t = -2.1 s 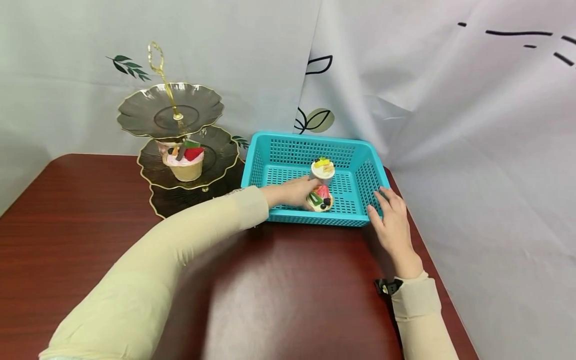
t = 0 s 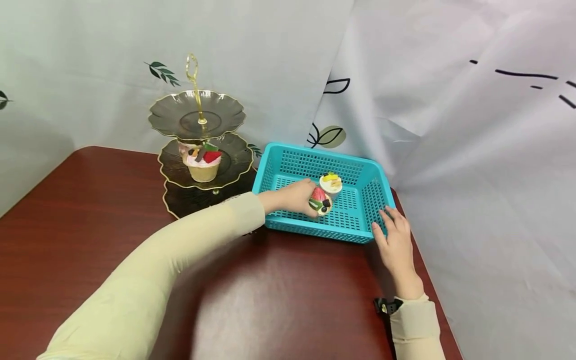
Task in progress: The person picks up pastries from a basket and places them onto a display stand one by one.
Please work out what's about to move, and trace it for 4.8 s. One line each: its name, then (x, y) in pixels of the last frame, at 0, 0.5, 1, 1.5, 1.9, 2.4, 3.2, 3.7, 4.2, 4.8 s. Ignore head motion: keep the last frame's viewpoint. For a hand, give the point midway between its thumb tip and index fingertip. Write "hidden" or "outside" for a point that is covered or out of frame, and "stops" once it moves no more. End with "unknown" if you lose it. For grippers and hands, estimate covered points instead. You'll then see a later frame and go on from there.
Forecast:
fruit-topped cupcake with strawberry and kiwi: (320, 202) (312, 198) (306, 195) (297, 194) (290, 192) (278, 192) (250, 204) (233, 208) (218, 211) (219, 205)
left hand: (315, 207) (306, 203) (301, 198) (293, 197) (285, 196) (273, 196) (244, 207) (227, 212) (212, 215) (213, 205)

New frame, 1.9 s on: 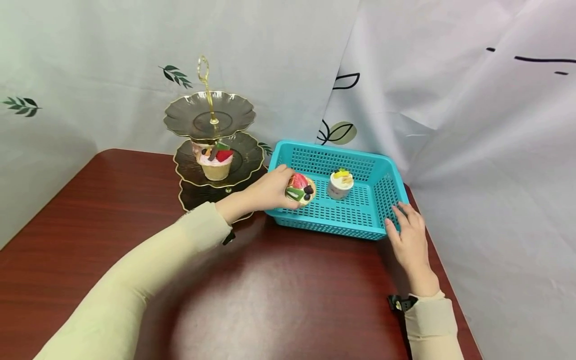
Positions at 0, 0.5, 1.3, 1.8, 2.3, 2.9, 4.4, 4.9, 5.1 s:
fruit-topped cupcake with strawberry and kiwi: (301, 189) (288, 189) (261, 201) (244, 205) (231, 209) (231, 202) (238, 194) stops
left hand: (295, 193) (284, 193) (255, 205) (239, 209) (224, 213) (226, 203) (235, 192) stops

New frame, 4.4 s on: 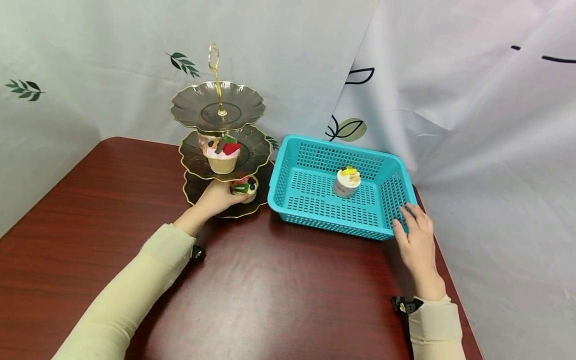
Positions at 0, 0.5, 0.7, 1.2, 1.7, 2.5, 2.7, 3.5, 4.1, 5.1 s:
left hand: (240, 186) (238, 186) (238, 185) (237, 185) (234, 187) (226, 190) (223, 191) (229, 194) (251, 197) (305, 182)

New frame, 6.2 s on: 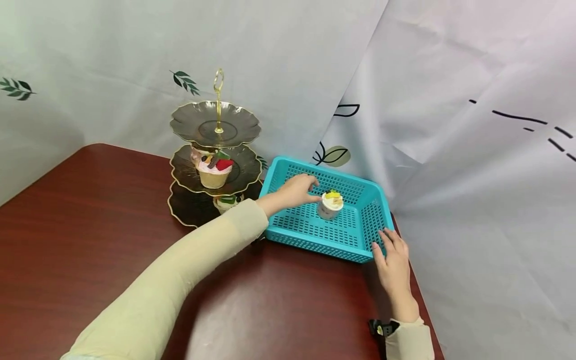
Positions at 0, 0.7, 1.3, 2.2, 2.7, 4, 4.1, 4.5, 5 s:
left hand: (318, 194) (321, 195) (321, 190) (331, 180) (329, 182) (330, 201) stops

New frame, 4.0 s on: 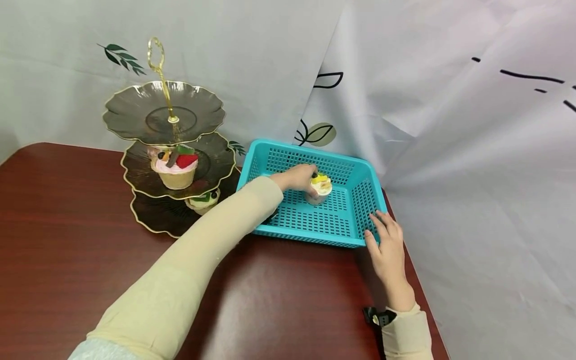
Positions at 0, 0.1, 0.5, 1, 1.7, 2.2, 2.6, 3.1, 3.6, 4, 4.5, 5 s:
cream cupcake with yellow fruit topping: (319, 189) (318, 189) (318, 191) (316, 191) (326, 190) (331, 184) (332, 180) (310, 185) (294, 193) (275, 202) (245, 222) (210, 245)
left hand: (315, 185) (315, 185) (316, 185) (314, 189) (323, 187) (327, 181) (328, 175) (305, 180) (287, 186) (266, 196) (234, 219) (196, 243)

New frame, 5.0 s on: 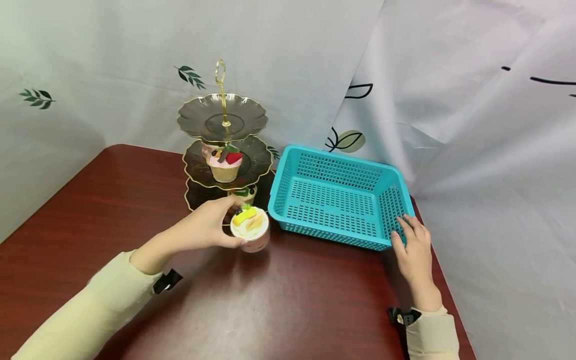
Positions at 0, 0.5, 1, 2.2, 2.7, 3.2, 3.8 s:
cream cupcake with yellow fruit topping: (250, 228) (217, 222) (204, 205) (214, 197) (218, 198) stops
left hand: (239, 226) (204, 221) (192, 206) (204, 191) (211, 188) (211, 186) (205, 190)

